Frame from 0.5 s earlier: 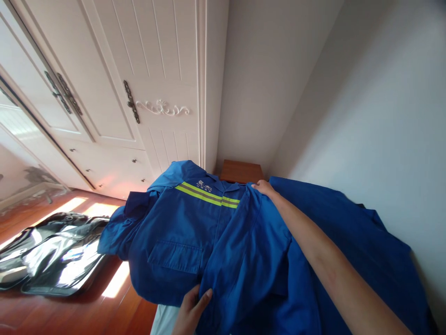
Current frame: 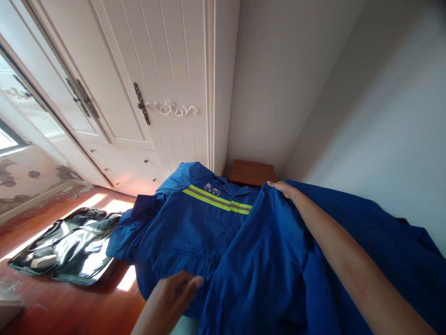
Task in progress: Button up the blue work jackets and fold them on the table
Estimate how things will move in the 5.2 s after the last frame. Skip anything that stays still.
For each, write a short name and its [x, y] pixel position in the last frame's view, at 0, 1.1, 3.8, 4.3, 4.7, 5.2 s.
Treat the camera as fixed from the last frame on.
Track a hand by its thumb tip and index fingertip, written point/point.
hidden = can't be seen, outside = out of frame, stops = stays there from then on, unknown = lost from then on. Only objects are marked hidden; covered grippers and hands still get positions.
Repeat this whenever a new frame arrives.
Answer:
blue work jacket with yellow reflective stripes: [226, 261] [221, 259] hidden [200, 273] [226, 275] [228, 272]
right hand: [264, 185]/[269, 190] [227, 316]/[214, 278] [215, 227]/[214, 224] [230, 218]/[228, 211] [255, 239]/[251, 220] [213, 195]/[218, 188]

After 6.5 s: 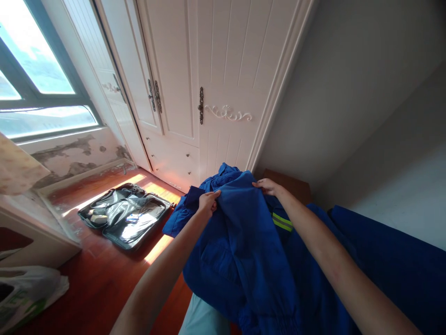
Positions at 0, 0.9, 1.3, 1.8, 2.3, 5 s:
blue work jacket with yellow reflective stripes: [268, 263] [273, 278] [272, 271] [273, 283] [272, 285] [259, 262]
left hand: [222, 191]/[216, 196] [231, 206]/[226, 214] [238, 253]/[231, 244] [248, 243]/[240, 241] [234, 251]/[227, 240] unknown
right hand: [249, 185]/[252, 186] [273, 256]/[271, 245] [291, 294]/[282, 274] outside/[288, 308] [305, 327]/[290, 318] [253, 184]/[249, 180]

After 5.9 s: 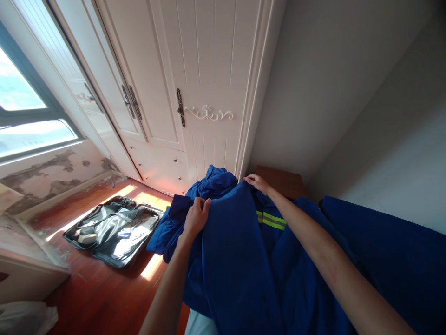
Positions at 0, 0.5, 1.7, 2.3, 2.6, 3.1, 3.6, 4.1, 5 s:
blue work jacket with yellow reflective stripes: [259, 265] [258, 266] [271, 258] [271, 258] [271, 258] [272, 258] [269, 258] [264, 260] [265, 264]
left hand: [209, 200]/[206, 200] [208, 200]/[205, 202] [312, 191]/[298, 195] [309, 177]/[294, 183] [308, 193]/[305, 192] [304, 188]/[304, 188] [308, 194]/[310, 187] [300, 179]/[294, 182] [267, 220]/[268, 209]
right hand: [245, 180]/[243, 180] [242, 181]/[242, 180] [331, 207]/[325, 202] [331, 199]/[326, 205] [333, 199]/[326, 203] [336, 200]/[327, 204] [327, 204]/[322, 203] [323, 204]/[323, 203] [371, 277]/[368, 248]

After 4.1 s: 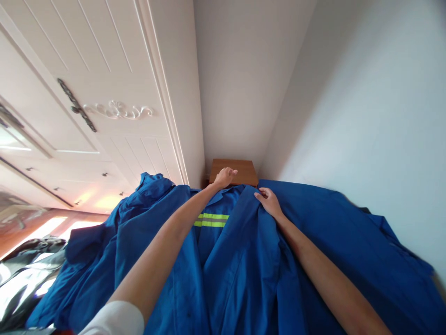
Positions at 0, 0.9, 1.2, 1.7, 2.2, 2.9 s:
blue work jacket with yellow reflective stripes: [209, 265] [206, 272] [208, 275] [208, 275] [206, 286] [206, 286]
left hand: [236, 171]/[234, 175] [204, 224]/[207, 211] [234, 257]/[238, 231] [232, 249]/[235, 231] [211, 291]/[220, 262] outside
right hand: [255, 191]/[258, 189] [286, 250]/[285, 223] [286, 242]/[282, 232] [294, 246]/[285, 222] outside/[216, 306] outside

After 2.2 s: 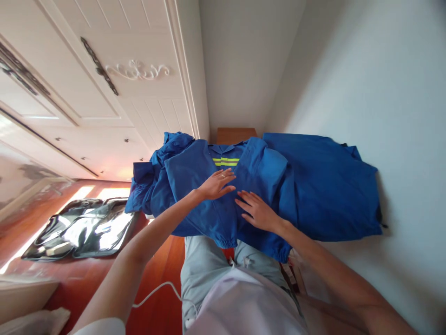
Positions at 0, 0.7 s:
left hand: [233, 189]/[236, 179] [159, 228]/[151, 225]
right hand: [247, 210]/[236, 198] [230, 243]/[220, 233]

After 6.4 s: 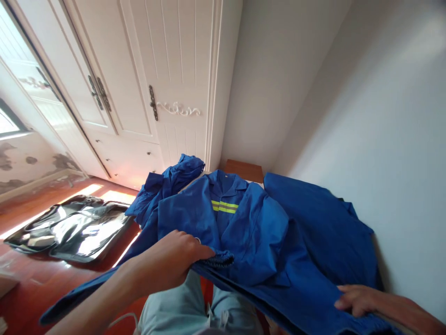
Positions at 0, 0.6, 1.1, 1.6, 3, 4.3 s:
blue work jacket with yellow reflective stripes: [224, 244] [237, 196] [232, 201] [229, 193] [228, 196] [228, 193]
left hand: [191, 261]/[211, 263] [227, 169]/[232, 170] [227, 179]/[228, 179] [222, 174]/[228, 180] [223, 173]/[222, 175] [238, 169]/[237, 170]

